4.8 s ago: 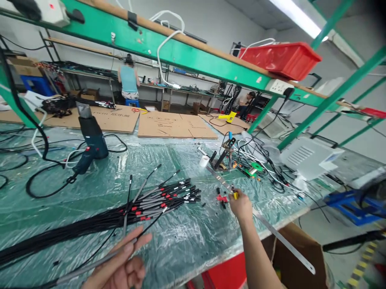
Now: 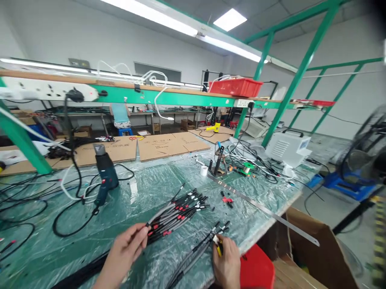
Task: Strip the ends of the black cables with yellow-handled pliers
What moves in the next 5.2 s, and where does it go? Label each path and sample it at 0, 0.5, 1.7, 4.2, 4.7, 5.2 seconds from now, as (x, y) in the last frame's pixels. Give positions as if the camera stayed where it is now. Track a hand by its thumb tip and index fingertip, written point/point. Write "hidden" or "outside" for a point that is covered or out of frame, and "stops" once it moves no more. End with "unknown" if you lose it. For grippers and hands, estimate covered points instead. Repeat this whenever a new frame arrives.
yellow-handled pliers: (218, 246) (185, 225) (183, 183) (193, 183) (197, 180) (188, 190)
black cable with gray sleeve and red band: (158, 217) (167, 241) (164, 206) (170, 215) (172, 219) (176, 211)
left hand: (149, 227)/(153, 233) (157, 270)/(173, 252) (156, 223)/(157, 226) unknown
right hand: (214, 242)/(217, 239) (175, 206)/(171, 220) (174, 176)/(178, 185) (182, 185)/(181, 183) (187, 173)/(187, 180) (178, 184)/(178, 193)

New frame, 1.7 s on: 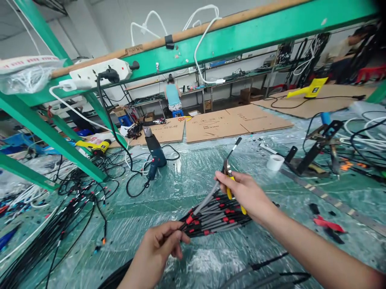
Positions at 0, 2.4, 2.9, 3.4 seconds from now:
yellow-handled pliers: (232, 184) (252, 198) (261, 192) (239, 209)
black cable with gray sleeve and red band: (201, 206) (202, 233) (206, 238) (214, 227)
right hand: (215, 171)/(222, 184) (226, 196)/(224, 190) (238, 175)/(237, 185) (217, 193)/(217, 204)

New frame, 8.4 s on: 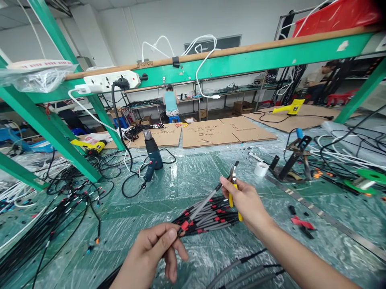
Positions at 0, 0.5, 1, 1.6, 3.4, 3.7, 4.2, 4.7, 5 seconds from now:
yellow-handled pliers: (235, 191) (235, 191) (226, 196) (212, 207) hidden hidden (233, 192) (224, 197) (222, 198)
black cable with gray sleeve and red band: (197, 211) (197, 210) (194, 210) (192, 217) hidden hidden (216, 185) (205, 192) (203, 203)
bundle of black cables: (115, 277) (115, 277) (115, 277) (115, 277) (148, 240) (137, 246) (141, 238) (147, 223) (147, 223)
left hand: (180, 227)/(185, 243) (182, 231)/(186, 244) (178, 225)/(184, 242) (183, 231)/(188, 246) outside outside unknown
right hand: (220, 176)/(225, 188) (221, 175)/(227, 190) (214, 179)/(217, 196) (197, 198)/(201, 209) unknown

